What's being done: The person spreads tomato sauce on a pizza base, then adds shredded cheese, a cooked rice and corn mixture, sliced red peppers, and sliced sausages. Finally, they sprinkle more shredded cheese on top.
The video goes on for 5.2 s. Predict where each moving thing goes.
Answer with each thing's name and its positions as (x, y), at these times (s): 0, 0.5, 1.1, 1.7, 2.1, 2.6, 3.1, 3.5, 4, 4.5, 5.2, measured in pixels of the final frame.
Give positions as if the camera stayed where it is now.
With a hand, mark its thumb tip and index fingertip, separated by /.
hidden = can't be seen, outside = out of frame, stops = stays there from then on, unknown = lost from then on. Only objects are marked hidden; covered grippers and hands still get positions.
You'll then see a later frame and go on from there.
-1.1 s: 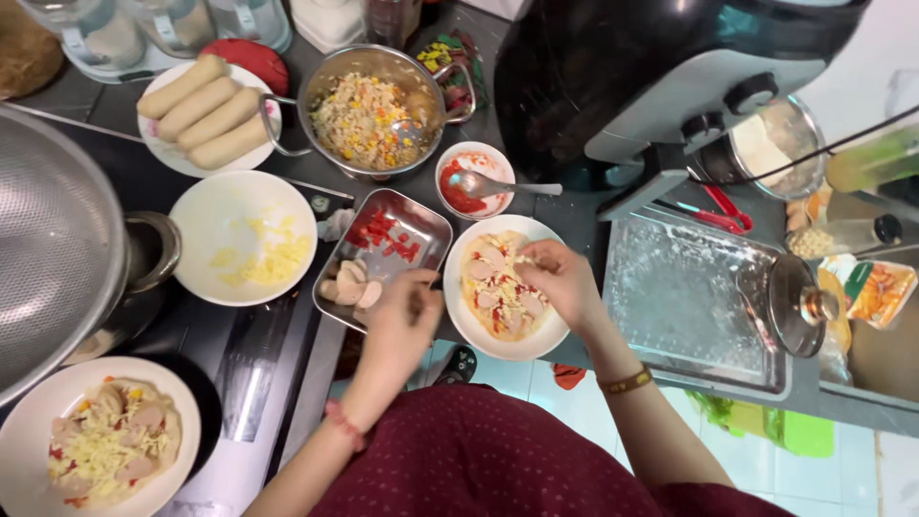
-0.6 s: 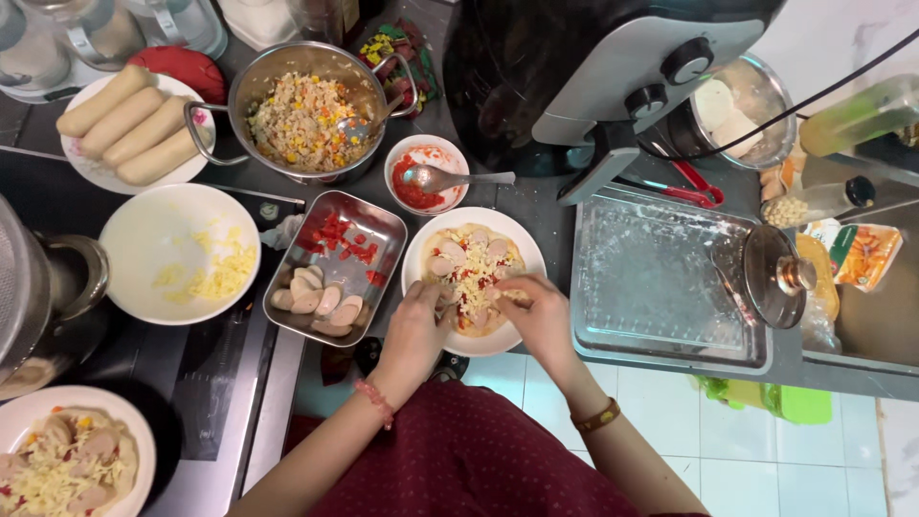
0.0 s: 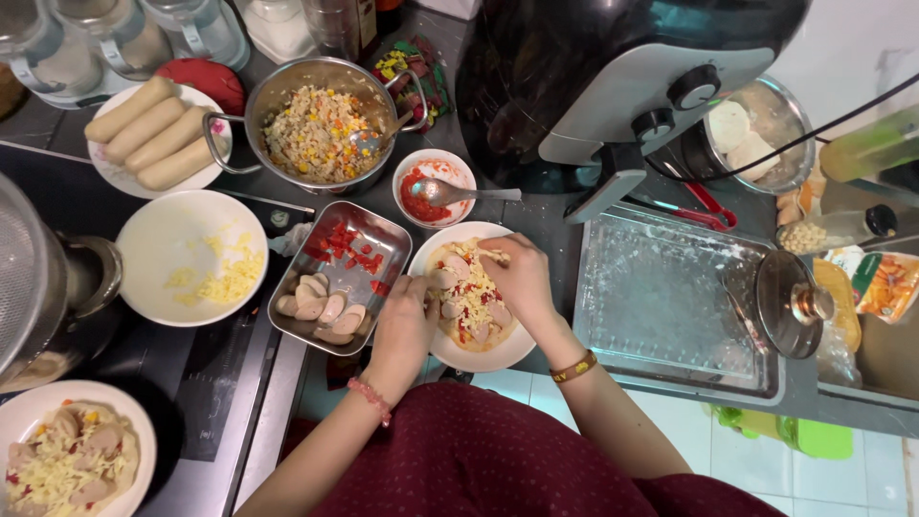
shredded cheese: (485, 254) (450, 280) (480, 254) (509, 282) (495, 296) (453, 298) (482, 297) (511, 286) (508, 266) (501, 263) (468, 299)
left hand: (435, 305)/(435, 291) (430, 296)/(435, 284) (434, 294)/(438, 280) (440, 299)/(443, 282) (438, 305)/(442, 290) (435, 309)/(439, 297) (446, 320)/(442, 308) (450, 317)/(448, 308) (446, 292)/(444, 282) (427, 284)/(425, 274) (446, 310)/(447, 297)
right hand: (481, 259)/(479, 245) (448, 285)/(441, 273) (486, 257)/(481, 247) (513, 287)/(512, 273) (494, 303)/(492, 291) (459, 305)/(449, 292) (492, 317)/(478, 307) (515, 289)/(514, 281) (506, 266)/(508, 259) (499, 268)/(499, 261) (489, 326)/(468, 309)

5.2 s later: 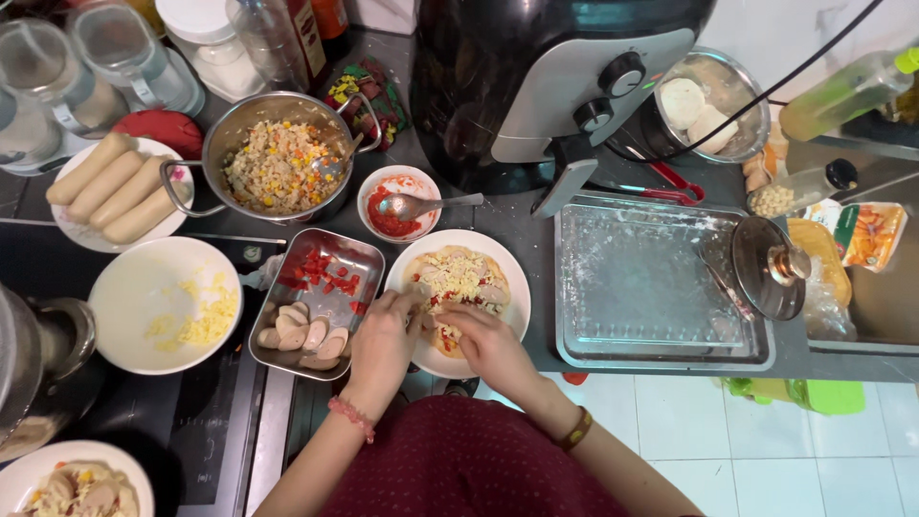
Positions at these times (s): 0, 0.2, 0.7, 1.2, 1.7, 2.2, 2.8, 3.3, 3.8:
shredded cheese: (435, 309) (456, 302) (465, 283) (463, 283) (466, 283) (452, 302) (459, 306) stops
left hand: (422, 322)/(422, 310) (429, 323)/(424, 314) (459, 338)/(458, 326) (451, 334)/(448, 322) (430, 318)/(430, 311) (417, 321)/(414, 313) (403, 304)/(406, 298) (417, 310)/(423, 295) (490, 257)/(499, 254)
right hand: (464, 332)/(440, 318) (467, 321)/(457, 314) (505, 286)/(506, 277) (491, 294)/(495, 286) (502, 288)/(499, 278) (464, 315)/(450, 309) (516, 254)/(476, 249) (457, 308)/(452, 302) (603, 234)/(571, 208)

